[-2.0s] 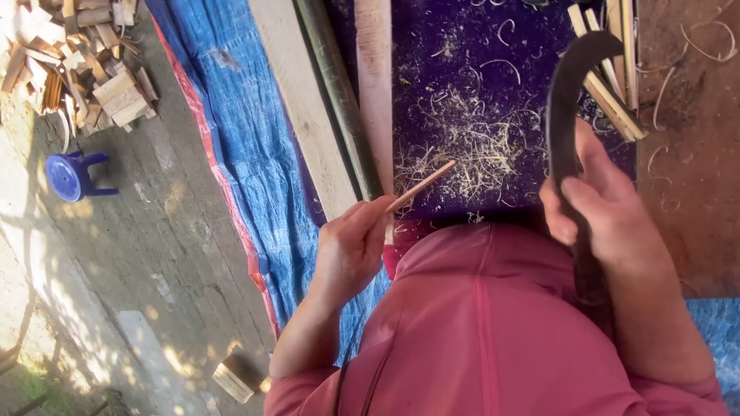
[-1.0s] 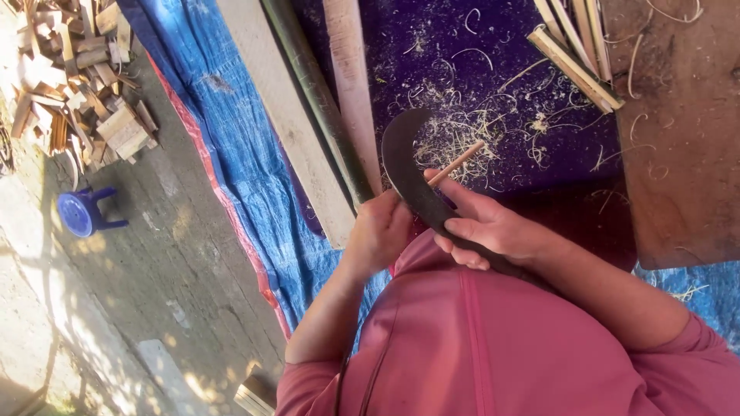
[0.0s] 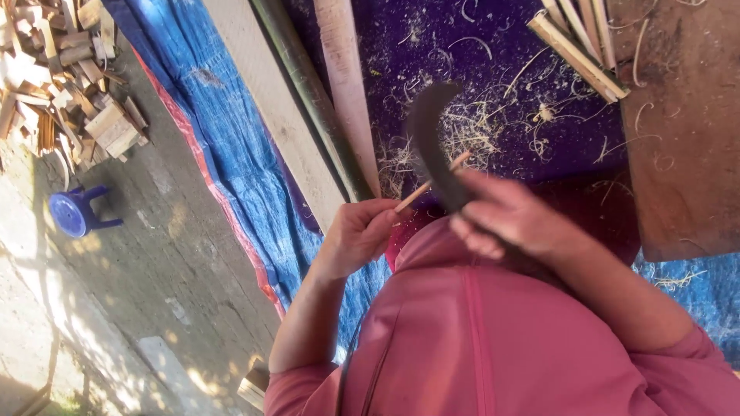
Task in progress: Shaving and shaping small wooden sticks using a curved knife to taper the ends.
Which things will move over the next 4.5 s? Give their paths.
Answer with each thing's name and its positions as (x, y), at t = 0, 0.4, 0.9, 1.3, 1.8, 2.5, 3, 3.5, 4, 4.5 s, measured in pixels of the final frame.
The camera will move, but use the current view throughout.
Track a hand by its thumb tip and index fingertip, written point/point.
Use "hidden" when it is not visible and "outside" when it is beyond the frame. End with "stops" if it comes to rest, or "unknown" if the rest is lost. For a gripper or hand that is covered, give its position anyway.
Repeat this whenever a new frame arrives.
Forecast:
curved hooked knife: (451, 191) (422, 215) (421, 217) (432, 210) (426, 214) (413, 220) (423, 212) (436, 196) (428, 217) (458, 189)
small thin bamboo stick: (423, 190) (430, 179) (431, 178) (435, 176) (441, 185) (427, 190) (431, 185) (412, 201) (437, 188) (423, 197)
left hand: (393, 214)/(411, 210) (402, 207)/(415, 208) (404, 206)/(414, 205) (405, 209)/(416, 212) (413, 206)/(425, 220) (406, 210)/(425, 207) (399, 216)/(408, 225) (393, 220)/(407, 207) (404, 206)/(416, 230) (398, 212)/(420, 221)
right hand: (471, 209)/(446, 171) (440, 232)/(419, 170) (438, 232)/(410, 180) (452, 230)/(428, 167) (444, 231)/(414, 182) (433, 241)/(409, 178) (445, 232)/(419, 187) (460, 217)/(434, 172) (449, 238)/(424, 179) (474, 212)/(453, 155)

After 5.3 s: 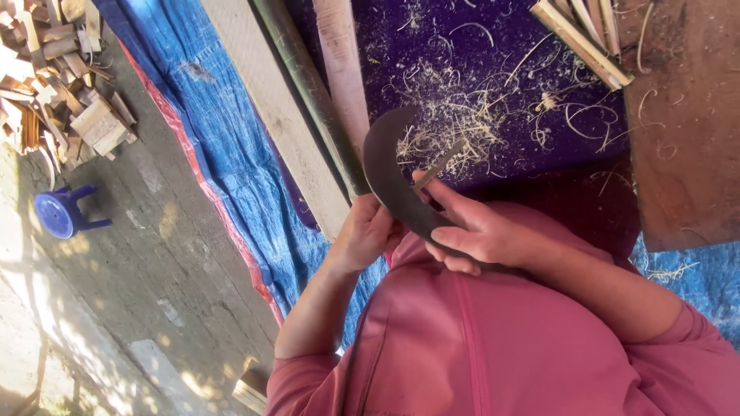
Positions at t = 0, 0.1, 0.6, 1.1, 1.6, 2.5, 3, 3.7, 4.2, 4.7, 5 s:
curved hooked knife: (415, 214) (427, 200) (416, 214) (416, 212) (443, 188) (421, 211) (420, 210) (472, 164) (450, 176) (422, 205) (460, 165)
left hand: (400, 191)/(409, 222) (400, 200)/(408, 232) (403, 206)/(421, 217) (409, 196)/(423, 197) (410, 204)/(422, 198) (413, 202)/(428, 214) (406, 202)/(422, 212) (384, 211)/(411, 203) (401, 206)/(418, 192) (404, 199)/(426, 201) (394, 214)/(413, 199)
right hand: (435, 235)/(412, 172) (447, 223)/(417, 179) (438, 235)/(416, 173) (437, 233)/(417, 170) (462, 213)/(440, 152) (443, 234)/(425, 167) (441, 233)/(418, 169) (488, 191)/(472, 133) (470, 198)/(450, 148) (441, 224)/(419, 166) (474, 194)/(451, 138)

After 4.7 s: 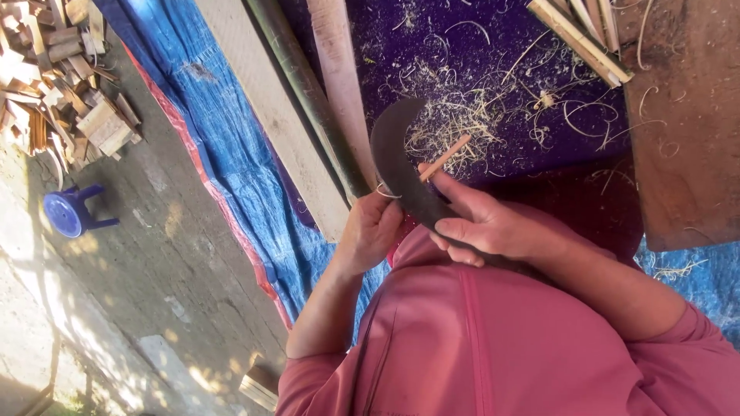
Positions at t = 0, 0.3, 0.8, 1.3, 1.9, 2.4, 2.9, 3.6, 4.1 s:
curved hooked knife: (420, 206) (458, 165) (424, 197) (415, 208) (457, 171) (452, 176) (422, 200) (448, 174) (442, 177)
small thin bamboo stick: (431, 171) (419, 185) (430, 164) (422, 170) (412, 181) (407, 183) (433, 171) (419, 191) (414, 192)
left hand: (402, 199)/(424, 201) (393, 214)/(412, 199) (394, 199)/(416, 186) (391, 198)/(410, 191) (389, 206)/(408, 192) (394, 200)/(406, 183) (411, 202)/(420, 211) (410, 208)/(425, 207) (400, 205)/(418, 199)
right hand: (439, 225)/(417, 166) (473, 194)/(449, 138) (443, 220)/(421, 157) (434, 229)/(414, 163) (466, 196)/(445, 135) (467, 205)/(456, 131) (440, 228)/(417, 171) (470, 201)/(448, 155) (468, 202)/(445, 165)

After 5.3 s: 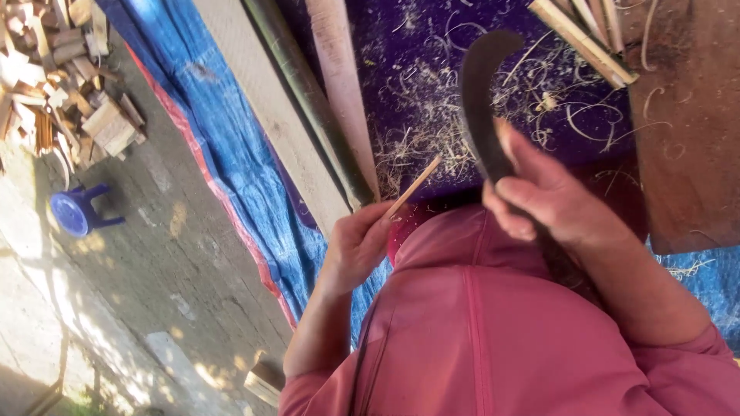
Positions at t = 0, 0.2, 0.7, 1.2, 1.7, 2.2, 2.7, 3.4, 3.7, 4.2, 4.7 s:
curved hooked knife: (491, 156) (418, 211) (415, 205) (426, 196) (431, 192) (426, 187) (445, 175) (428, 195) (494, 151) (478, 160) (470, 163)
small thin bamboo stick: (410, 188) (432, 174) (429, 171) (439, 173) (399, 193) (404, 193) (415, 185) (443, 173) (396, 189) (408, 182) (413, 181)
left hand: (388, 218)/(403, 203) (411, 196)/(425, 188) (404, 202)/(412, 204) (405, 201)/(422, 207) (391, 205)/(404, 192) (396, 202)/(413, 196) (403, 201)/(416, 193) (411, 208)/(426, 195) (373, 218)/(390, 205) (386, 207)/(404, 198) (393, 202)/(409, 188)
right hand: (498, 180)/(487, 109) (437, 232)/(415, 171) (434, 224)/(413, 164) (445, 221)/(416, 183) (449, 218)/(432, 148) (450, 213)/(428, 163) (464, 201)/(443, 148) (449, 222)/(419, 191) (502, 181)/(496, 104) (491, 194)/(480, 116) (485, 195)/(475, 115)

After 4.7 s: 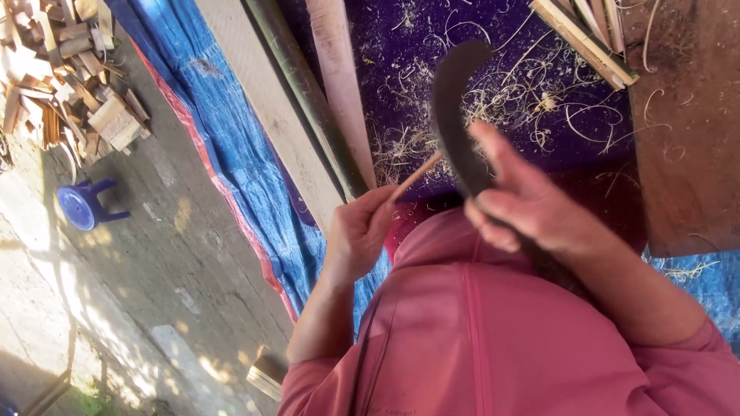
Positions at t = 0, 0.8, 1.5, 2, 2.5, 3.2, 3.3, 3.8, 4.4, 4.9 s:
curved hooked knife: (466, 164) (429, 191) (484, 148) (454, 170) (422, 195) (491, 153) (477, 141) (461, 163) (519, 139) (574, 141)
small thin bamboo stick: (409, 181) (444, 169) (417, 179) (420, 185) (433, 161) (392, 180) (393, 194) (368, 164) (441, 150) (388, 160)
left hand: (389, 203)/(406, 189) (406, 204)/(424, 201) (390, 201)/(409, 194) (403, 198)/(420, 192) (405, 192)/(419, 187) (379, 193)/(380, 188) (376, 202)/(376, 192) (388, 160)/(379, 159) (428, 169)/(431, 153) (376, 191)/(392, 182)
right hand: (481, 197)/(472, 116) (451, 214)/(423, 181) (496, 170)/(484, 110) (466, 194)/(441, 155) (443, 215)/(414, 162) (493, 160)/(476, 105) (480, 149)/(461, 98) (471, 171)/(423, 124) (534, 155)/(496, 99) (584, 153)/(556, 98)

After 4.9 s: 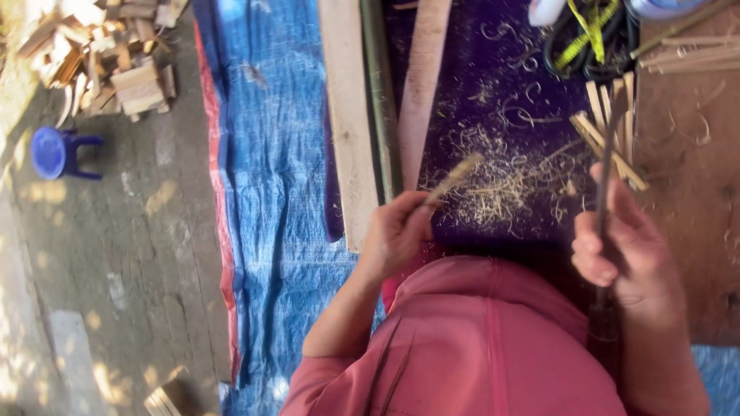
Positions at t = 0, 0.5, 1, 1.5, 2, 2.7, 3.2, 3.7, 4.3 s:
curved hooked knife: (602, 208) (536, 224) (475, 211) (471, 214) (477, 209) (520, 202) (493, 211) (490, 211) (372, 228)
small thin bamboo stick: (444, 187) (432, 193) (488, 188) (478, 192) (477, 199) (465, 197) (463, 215) (434, 192) hidden
left hand: (427, 209)/(440, 206) (406, 215)/(430, 203) (455, 210)/(462, 217) (440, 212)/(449, 215) (439, 214)/(455, 220) (443, 207)/(465, 212) (442, 224)/(465, 229) (432, 223)/(439, 222) (363, 216)/(365, 218)
right hand: (608, 219)/(596, 174) (539, 233)/(533, 225) (488, 233)/(474, 183) (486, 236)/(477, 176) (492, 231)/(468, 202) (526, 222)/(520, 166) (505, 237)/(482, 223) (495, 232)/(508, 173) (549, 204)/(562, 168)

